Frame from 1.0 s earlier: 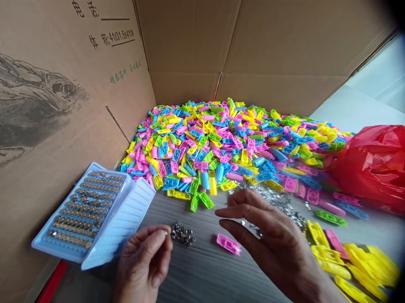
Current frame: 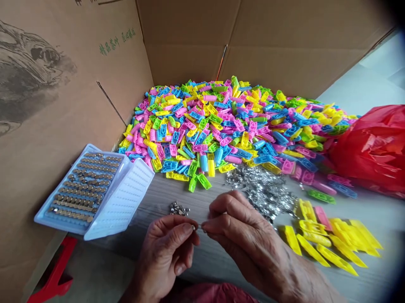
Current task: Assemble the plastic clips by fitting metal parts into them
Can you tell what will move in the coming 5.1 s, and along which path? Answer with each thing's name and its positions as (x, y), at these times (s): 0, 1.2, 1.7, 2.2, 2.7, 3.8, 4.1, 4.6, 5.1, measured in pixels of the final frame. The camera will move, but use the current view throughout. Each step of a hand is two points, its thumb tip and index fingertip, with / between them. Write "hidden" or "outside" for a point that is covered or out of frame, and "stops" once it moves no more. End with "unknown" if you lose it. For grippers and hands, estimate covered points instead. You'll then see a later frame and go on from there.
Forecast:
small stack of button cells: (196, 227) (217, 236) (231, 243) (238, 251) (240, 257) (247, 265) (251, 274) (266, 282) (263, 278)
left hand: (195, 223)/(197, 226) (215, 227)/(217, 239) (228, 236)/(227, 249) (235, 244)/(233, 256) (236, 245)/(233, 261) (240, 258)/(232, 263) (242, 266)/(236, 269) (252, 268)/(252, 273) (253, 269)/(250, 273)
right hand: (218, 230)/(206, 240) (224, 243)/(214, 238) (230, 245)/(232, 249) (241, 255)/(244, 257) (245, 262)/(243, 266) (251, 274)/(239, 265) (261, 289)/(248, 279) (278, 299)/(261, 284) (282, 292)/(259, 267)

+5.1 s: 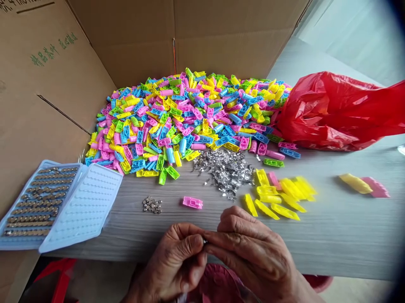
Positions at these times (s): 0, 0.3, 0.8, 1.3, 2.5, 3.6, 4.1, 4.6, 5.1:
pink plastic clip shell: (192, 203) (192, 203) (192, 203) (192, 203) (191, 204) (199, 202) (198, 203) (200, 205) (186, 208)
small stack of button cells: (205, 242) (205, 241) (208, 245) (209, 249) hidden hidden hidden (202, 204) (190, 207)
left hand: (201, 237)/(204, 242) (200, 236)/(203, 241) (202, 238)/(203, 249) (205, 247)/(206, 251) (184, 208)/(194, 191) (190, 208)/(198, 206) (189, 207)/(199, 209) (193, 216)/(180, 188) (195, 207)/(192, 197)
right hand: (212, 248)/(194, 234) (211, 245)/(197, 235) (214, 252)/(201, 244) (211, 256)/(201, 251) (196, 201)/(190, 203) (204, 210)/(195, 201) (202, 204)/(200, 194) (206, 205)/(205, 201) (260, 195)/(248, 189)

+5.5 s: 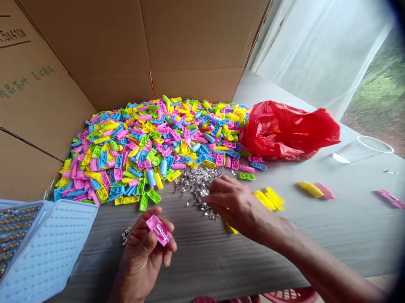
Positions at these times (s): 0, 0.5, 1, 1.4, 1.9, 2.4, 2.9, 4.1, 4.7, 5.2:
pink plastic clip shell: (159, 231) (154, 232) (156, 234) (158, 238) (136, 257) (141, 256) (133, 264) (155, 273) (156, 278) (160, 273)
small stack of button cells: (158, 229) (153, 231) (156, 233) (158, 237) (136, 256) (141, 255) (134, 265) hidden hidden (160, 272)
small shiny metal contact piece: hidden hidden hidden (190, 199) (185, 205) (180, 210) (177, 213) (170, 265) (166, 274) (184, 264)
left hand: (158, 230)/(159, 211) (150, 231)/(156, 211) (154, 233)/(156, 212) (155, 237)/(161, 216) (134, 254)/(140, 234) (136, 252)/(143, 233) (131, 264)/(134, 241) (163, 261)/(160, 251) (167, 265)/(163, 253) (156, 262)/(165, 248)
right hand: (206, 201)/(210, 212) (187, 202)/(196, 211) (192, 206)/(192, 213) (195, 198)/(200, 210) (190, 226)/(185, 238) (196, 210)/(192, 213) (180, 215)/(182, 222) (171, 260)/(183, 275) (175, 278)/(162, 279) (185, 265)/(182, 268)

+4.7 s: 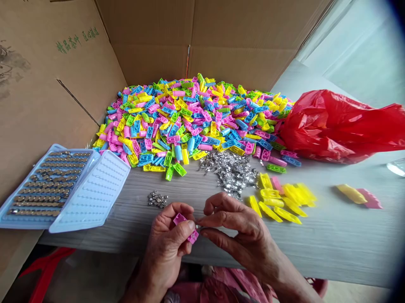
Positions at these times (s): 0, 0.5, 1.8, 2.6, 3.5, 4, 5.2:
pink plastic clip shell: (186, 228) (192, 224) (195, 228) (199, 233) (201, 232) (203, 231) (205, 234)
small stack of button cells: hidden (192, 223) hidden hidden hidden hidden (207, 234)
small shiny metal contact piece: (197, 226) (216, 221) (202, 227) hidden (207, 234) hidden (213, 235)
left hand: (197, 220)/(191, 211) (190, 213)/(196, 207) (205, 234)/(210, 210) (206, 239)/(211, 211) (210, 241)/(214, 216) (210, 231)/(217, 217) (204, 230)/(206, 218)
right hand: (205, 232)/(194, 228) (216, 223)/(215, 223) (210, 231)/(203, 234) (212, 235)/(202, 243) (211, 235)/(204, 237) (215, 243)/(204, 237) (209, 243)/(205, 224)

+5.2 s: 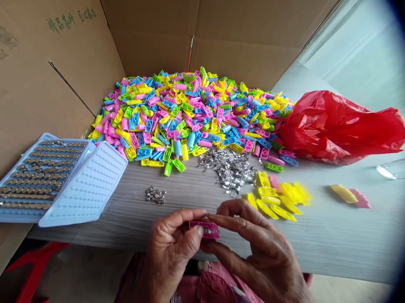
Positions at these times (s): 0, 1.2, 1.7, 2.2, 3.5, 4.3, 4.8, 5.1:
pink plastic clip shell: (204, 230) (220, 227) (210, 202) (222, 161) (211, 165) (211, 170) (212, 172) (213, 175)
small stack of button cells: (206, 231) (220, 226) (209, 201) (222, 160) (211, 165) (211, 169) (212, 171) (213, 174)
small shiny metal contact piece: (213, 231) (228, 229) (217, 206) (227, 165) (216, 169) (216, 174) (216, 176) (217, 179)
left hand: (203, 227)/(206, 214) (226, 237)/(210, 203) (210, 200)/(204, 191) (224, 160)/(218, 150) (211, 164)/(210, 153) (209, 167)/(211, 157) (207, 169)/(211, 158) (208, 173)/(212, 161)
right hand: (208, 239)/(205, 221) (221, 237)/(222, 225) (277, 211)/(273, 199) (261, 202)/(251, 203) (247, 121)/(233, 128) (210, 135)/(211, 143) (192, 125)/(189, 118) (189, 127)/(186, 121)

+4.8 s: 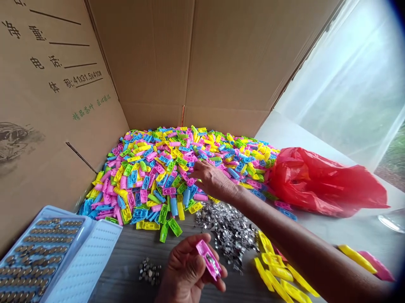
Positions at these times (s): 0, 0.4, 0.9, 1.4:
pink plastic clip cover: hidden hidden (195, 184) (193, 196)
right hand: (188, 182)/(186, 174) (186, 183)/(183, 176) (195, 186)/(189, 185) (186, 205)/(185, 195)

